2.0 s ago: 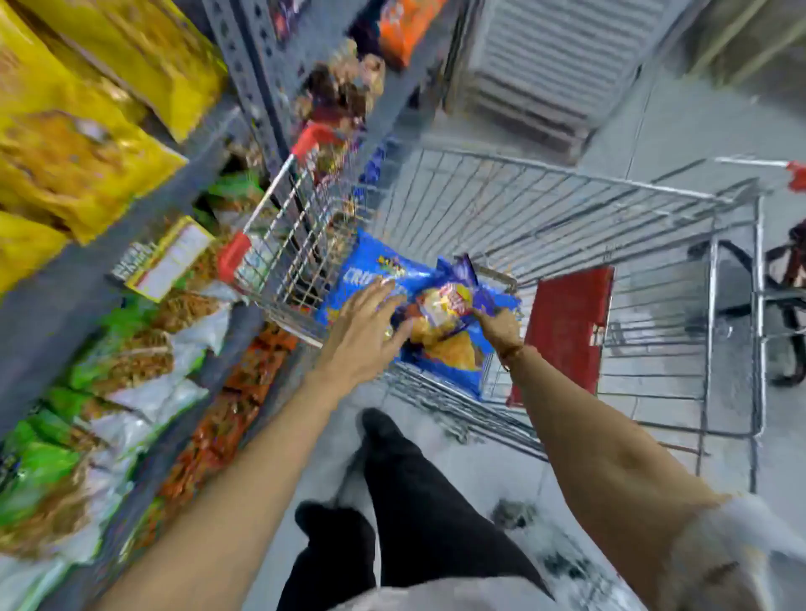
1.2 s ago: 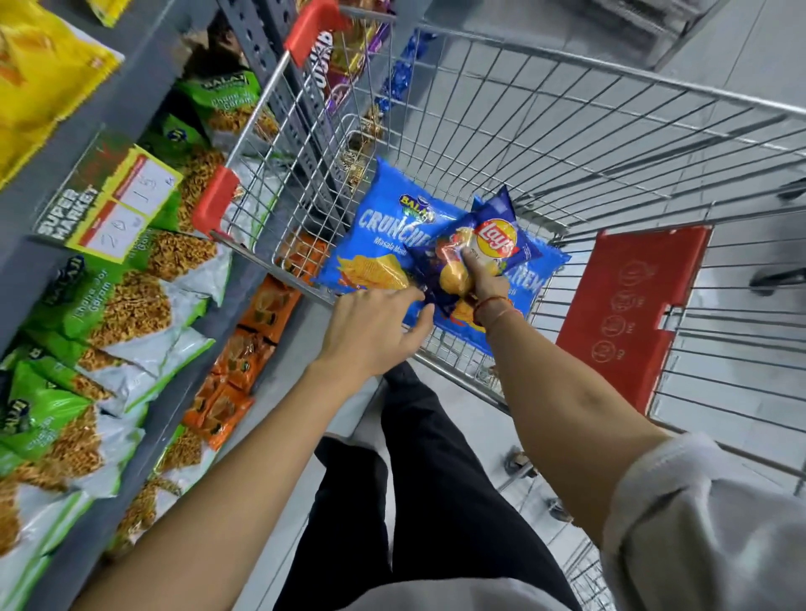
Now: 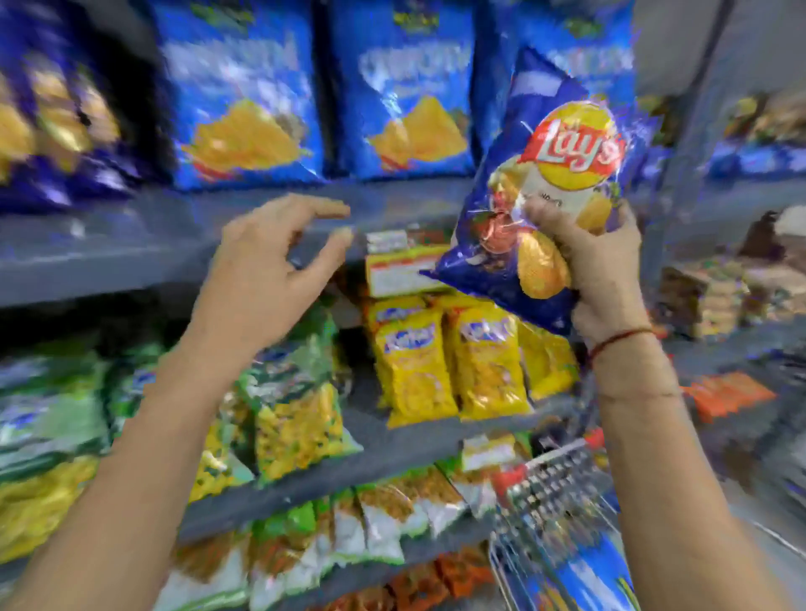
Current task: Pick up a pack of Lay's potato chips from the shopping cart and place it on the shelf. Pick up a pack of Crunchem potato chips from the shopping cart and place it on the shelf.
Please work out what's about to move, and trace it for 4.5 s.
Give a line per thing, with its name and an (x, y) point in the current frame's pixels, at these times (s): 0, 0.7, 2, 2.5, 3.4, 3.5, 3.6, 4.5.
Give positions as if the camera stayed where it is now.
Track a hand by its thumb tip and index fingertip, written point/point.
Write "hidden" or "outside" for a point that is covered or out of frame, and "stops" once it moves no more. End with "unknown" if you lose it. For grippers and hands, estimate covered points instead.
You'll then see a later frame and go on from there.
dark blue Lay's chips pack: (548, 199) (42, 81) hidden hidden hidden hidden hidden hidden
blue Balaji Crunchem chips pack: (582, 582) (582, 582) (582, 582) (582, 582) (597, 606) (602, 600) (607, 592) (716, 304)
left hand: (344, 235)/(346, 214) (14, 262)/outside (494, 316)/(491, 303) (606, 526)/(600, 511) (590, 573)/(563, 568) (591, 565)/(562, 562) (598, 554)/(569, 555) (676, 289)/(640, 271)
right hand: (521, 210)/(559, 192) outside/(96, 46) (564, 310)/(573, 319) (645, 600)/outside (609, 593)/outside (615, 587)/outside (619, 584)/(638, 610) (735, 328)/(765, 312)

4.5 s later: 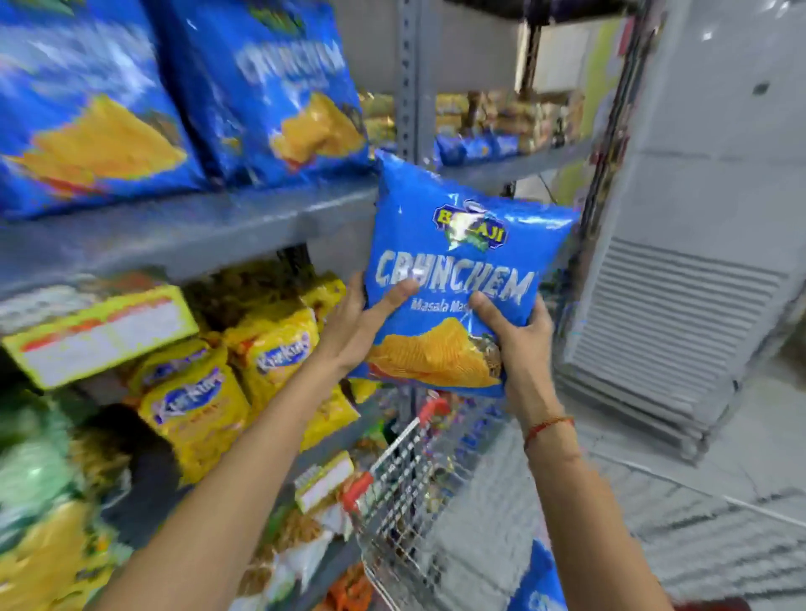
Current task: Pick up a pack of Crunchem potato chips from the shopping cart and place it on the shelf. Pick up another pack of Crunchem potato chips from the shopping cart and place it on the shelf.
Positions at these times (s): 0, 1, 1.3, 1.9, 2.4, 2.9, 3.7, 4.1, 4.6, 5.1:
blue Balaji Crunchem chips pack: (453, 283) (50, 80) (51, 81) outside stops
blue Balaji Crunchem chips pack: (539, 586) (539, 586) (539, 586) (539, 586) (539, 586) outside (545, 570) (536, 457) (422, 212) outside
left hand: (410, 282)/(392, 267) outside (5, 77)/outside (413, 386)/(407, 365) (518, 570)/(503, 549) outside/(508, 602) (529, 587)/(518, 569) (508, 476)/(507, 458) (382, 253)/(354, 228) outside
right hand: (470, 302)/(487, 282) (113, 80)/(140, 69) (131, 75)/(194, 82) (458, 375)/(470, 370) outside outside (552, 576)/(559, 585) (551, 453)/(551, 466) (451, 197)/(449, 216) outside

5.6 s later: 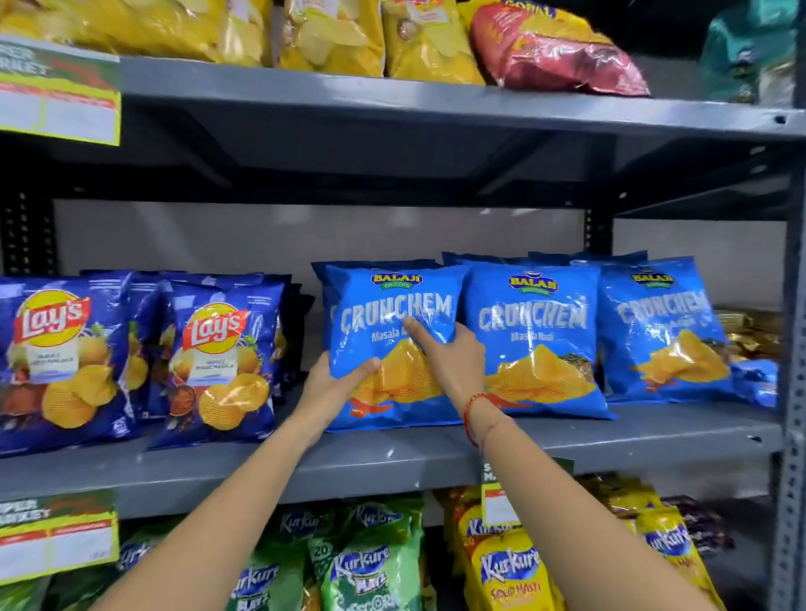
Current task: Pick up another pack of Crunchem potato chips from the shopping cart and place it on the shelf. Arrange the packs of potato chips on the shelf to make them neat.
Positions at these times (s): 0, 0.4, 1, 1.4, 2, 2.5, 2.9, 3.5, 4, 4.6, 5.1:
dark blue Lay's chips pack: (218, 363) (218, 363) (220, 363) (205, 353) (193, 354) stops
blue Balaji Crunchem chips pack: (534, 338) (534, 338) (534, 338) (534, 338) (534, 338) (534, 338) (534, 338) (534, 338) (534, 338) (550, 342) (564, 339)
left hand: (377, 363)/(361, 350) (360, 391)/(322, 349) (206, 482)/(196, 466) (204, 482)/(196, 466) (206, 485)/(197, 465) (305, 368)/(294, 360) (373, 307)/(373, 326) (366, 306)/(353, 303) (349, 281)/(322, 268) (500, 316)/(480, 328) (537, 328)/(499, 326)
right hand: (406, 314)/(427, 331) (397, 315)/(453, 292) (219, 412)/(237, 380) (195, 408)/(242, 359) (202, 390)/(248, 356) (410, 322)/(457, 307) (409, 303)/(405, 316) (400, 316)/(417, 300) (484, 287)/(513, 271) (554, 327)/(608, 320) (570, 309)/(597, 307)

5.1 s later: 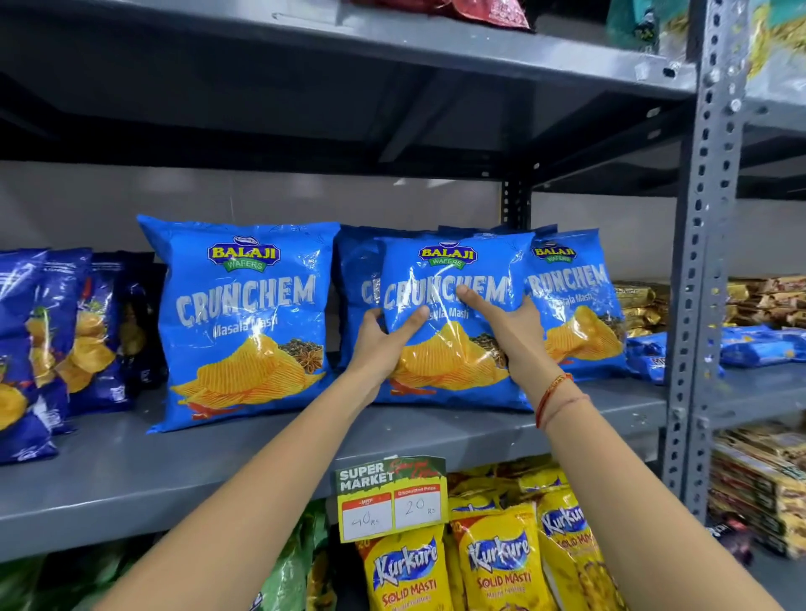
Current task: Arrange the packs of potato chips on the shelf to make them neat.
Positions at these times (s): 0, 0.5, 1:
blue Balaji Crunchem chips pack: (451, 320) (432, 302) (428, 308)
left hand: (425, 308)/(392, 307) (419, 310)/(369, 299) (416, 325)/(355, 291)
right hand: (458, 286)/(495, 284) (448, 292)/(461, 285) (461, 290)/(496, 278)

